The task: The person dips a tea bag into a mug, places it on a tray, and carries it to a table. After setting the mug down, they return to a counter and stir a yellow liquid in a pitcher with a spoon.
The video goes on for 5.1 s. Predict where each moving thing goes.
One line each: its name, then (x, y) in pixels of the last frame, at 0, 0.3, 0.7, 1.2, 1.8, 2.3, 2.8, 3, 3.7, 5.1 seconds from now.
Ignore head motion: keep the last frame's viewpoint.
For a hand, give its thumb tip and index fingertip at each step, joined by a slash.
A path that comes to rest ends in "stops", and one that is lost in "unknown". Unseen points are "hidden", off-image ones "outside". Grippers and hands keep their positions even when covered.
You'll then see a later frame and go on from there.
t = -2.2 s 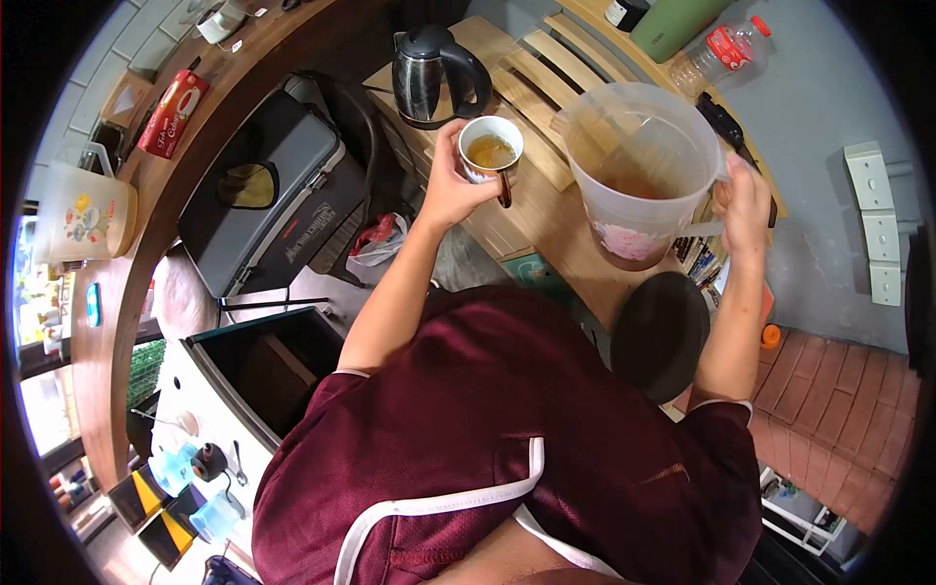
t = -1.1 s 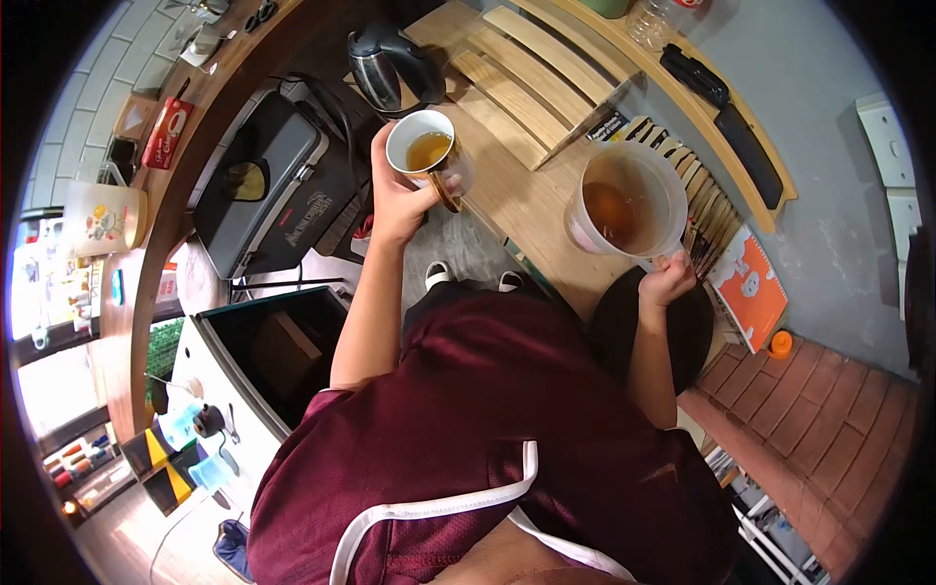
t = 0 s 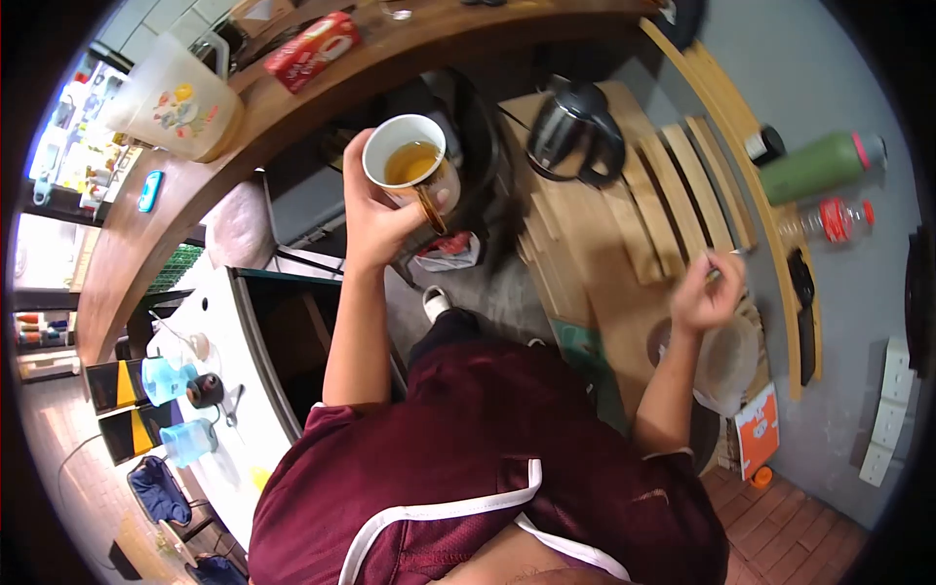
white mug with gold handle: (411, 165) (286, 148) (234, 146) (229, 133) (206, 150) (219, 143) (262, 67) (284, 47) (294, 40) (292, 46)
red tea box: (312, 51) (312, 51) (312, 52) outside outside outside stops
left hand: (445, 194)/(385, 128) (310, 169)/(267, 121) (253, 158)/(217, 129) (256, 131)/(206, 127) (227, 146)/(185, 147) (239, 143)/(200, 135) (279, 73)/(245, 56) (301, 50)/(271, 34) (308, 45)/(286, 24) (286, 79)/(280, 78)
right hand: (701, 253)/(711, 252) (404, 46)/(401, 21) (336, 42)/(300, 18) outside outside outside outside (393, 8)/outside (405, 6)/(417, 4) unknown

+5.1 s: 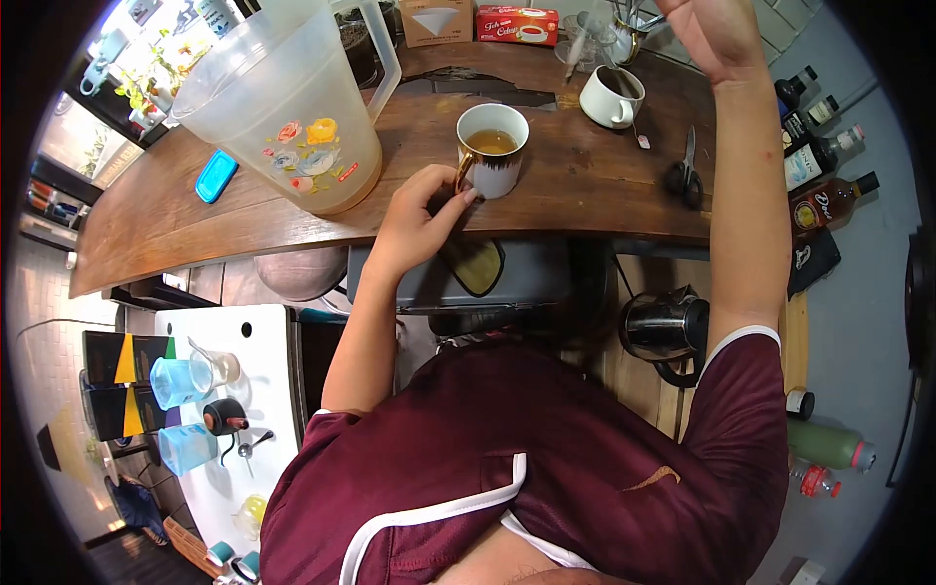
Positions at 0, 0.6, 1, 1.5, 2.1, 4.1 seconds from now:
tea bag with string: (576, 51) (479, 144) (485, 137) (485, 137) (478, 135) (478, 127)
left hand: (469, 194)/(461, 185) (463, 189)/(467, 178) (482, 184)/(455, 185) (489, 180)/(448, 192) (484, 183)/(448, 192) (481, 181)/(446, 191)
right hand: outside (527, 37)/(508, 50) (543, 1)/(526, 14) (531, 39)/(514, 49) outside outside

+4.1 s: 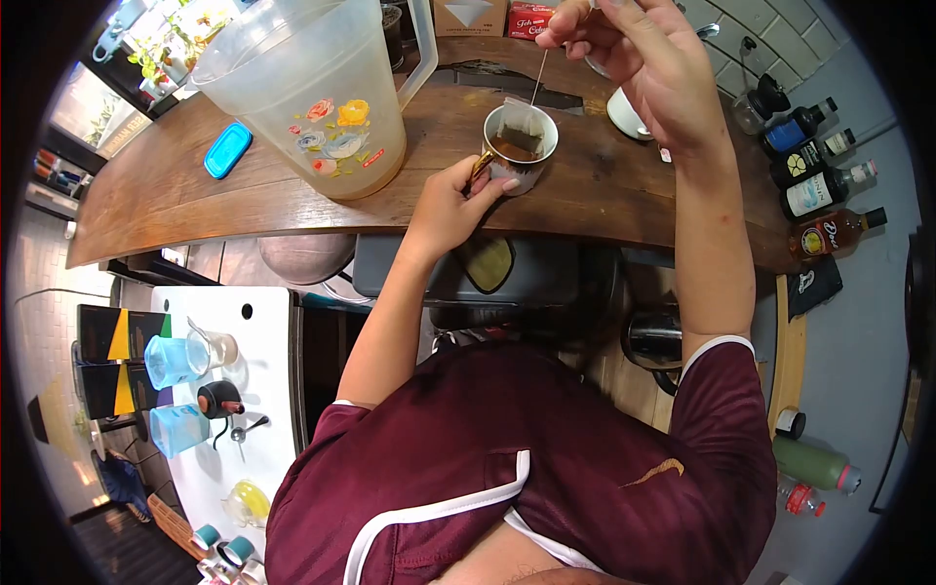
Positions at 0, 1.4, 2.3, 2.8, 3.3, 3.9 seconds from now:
tea bag with string: (521, 127) (519, 141) (530, 128) (536, 98) (526, 108) (522, 122)
right hand: outside (567, 28)/(549, 42) outside outside outside outside

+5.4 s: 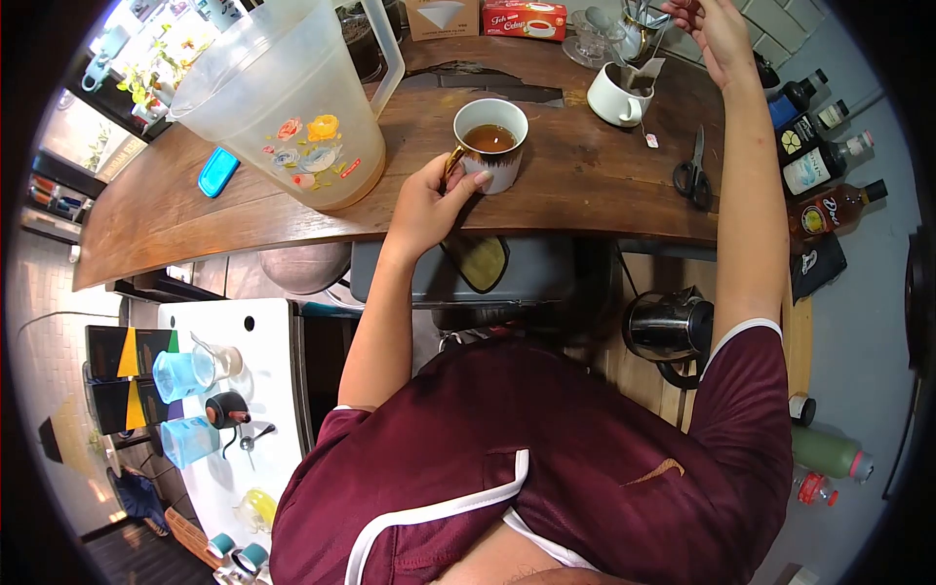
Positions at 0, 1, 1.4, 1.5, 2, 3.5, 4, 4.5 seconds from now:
tea bag with string: (643, 78) (624, 78) (624, 78) (624, 78) (624, 78) hidden hidden hidden
tea bag with string: hidden hidden (637, 87) (639, 85) (637, 58) (484, 144) (472, 133) (477, 143)
right hand: outside (651, 122)/(659, 127) (697, 33)/(687, 34) (699, 25)/(690, 26) outside (522, 42)/(509, 56) (525, 28)/(512, 44) (520, 51)/(509, 60)

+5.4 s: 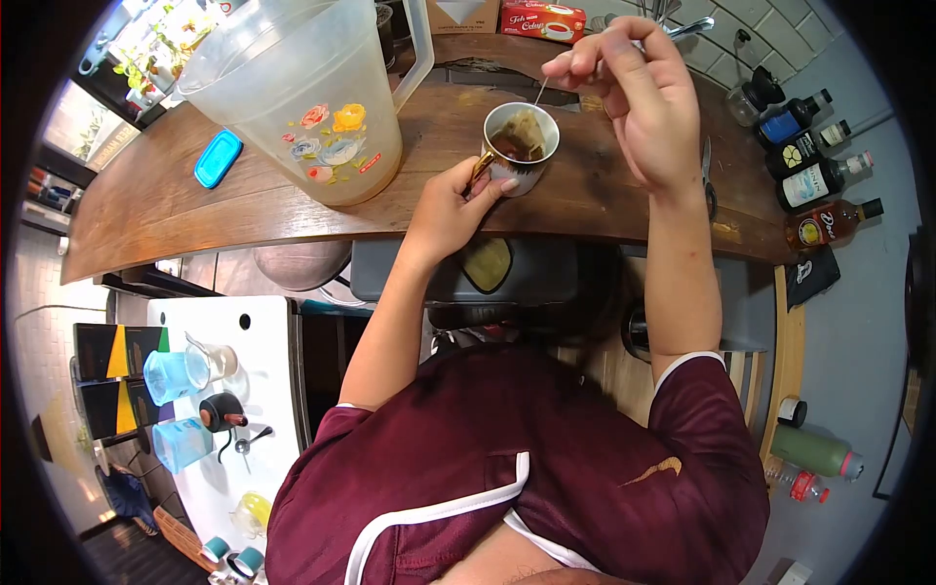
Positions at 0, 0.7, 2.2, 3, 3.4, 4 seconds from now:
white mug with gold handle: (519, 146) (519, 146) (519, 146) (519, 146) (519, 146) (579, 153)
tea bag with string: (522, 133) (522, 132) (541, 109) (537, 127) (588, 96) (667, 81)
left hand: (508, 180)/(478, 188) (508, 179)/(477, 187) (509, 178)/(478, 185) (509, 178)/(477, 188) (531, 170)/(496, 180) (565, 183)/(530, 198)
right hand: (611, 39)/(589, 40) (612, 35)/(590, 38) outside (595, 30)/(578, 34) outside (728, 21)/(721, 27)

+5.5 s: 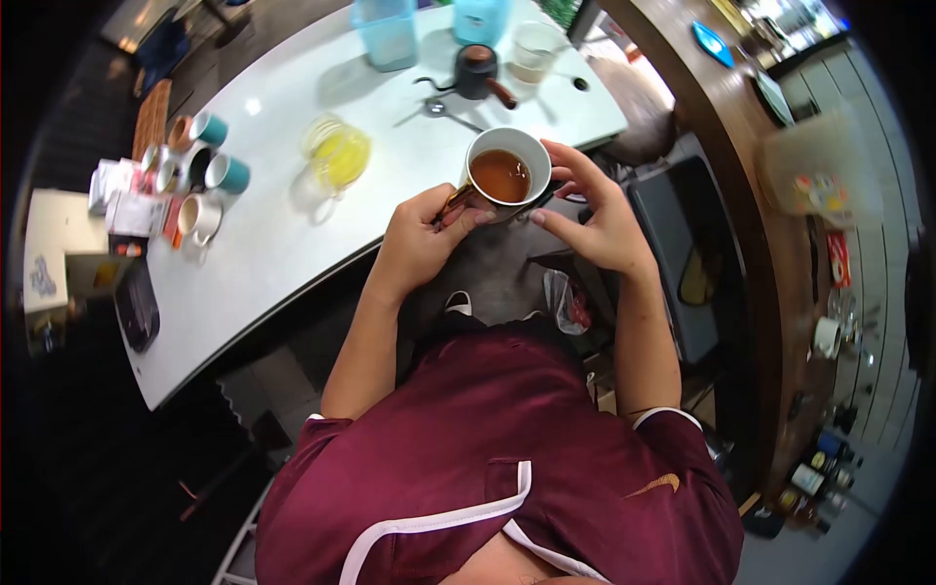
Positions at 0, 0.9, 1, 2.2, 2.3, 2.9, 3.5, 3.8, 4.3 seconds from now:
white mug with gold handle: (505, 175) (445, 207) (434, 224) (382, 572) (390, 572) (430, 563) (432, 557) (433, 557) (429, 550)
left hand: (486, 213)/(453, 223) (447, 252)/(436, 248) (441, 270)/(431, 267) outside/(401, 578) (409, 583)/(407, 577) (445, 568)/(443, 561) (451, 565)/(451, 559) (462, 563)/(474, 569) (470, 548)/(483, 549)
right hand: (541, 215)/(547, 141) (484, 236)/(422, 161) (475, 252)/(407, 181) (388, 572)/outside (392, 572)/outside (425, 561)/(421, 578) (420, 559)/(412, 574) (385, 531)/(371, 523) (373, 533)/(367, 528)

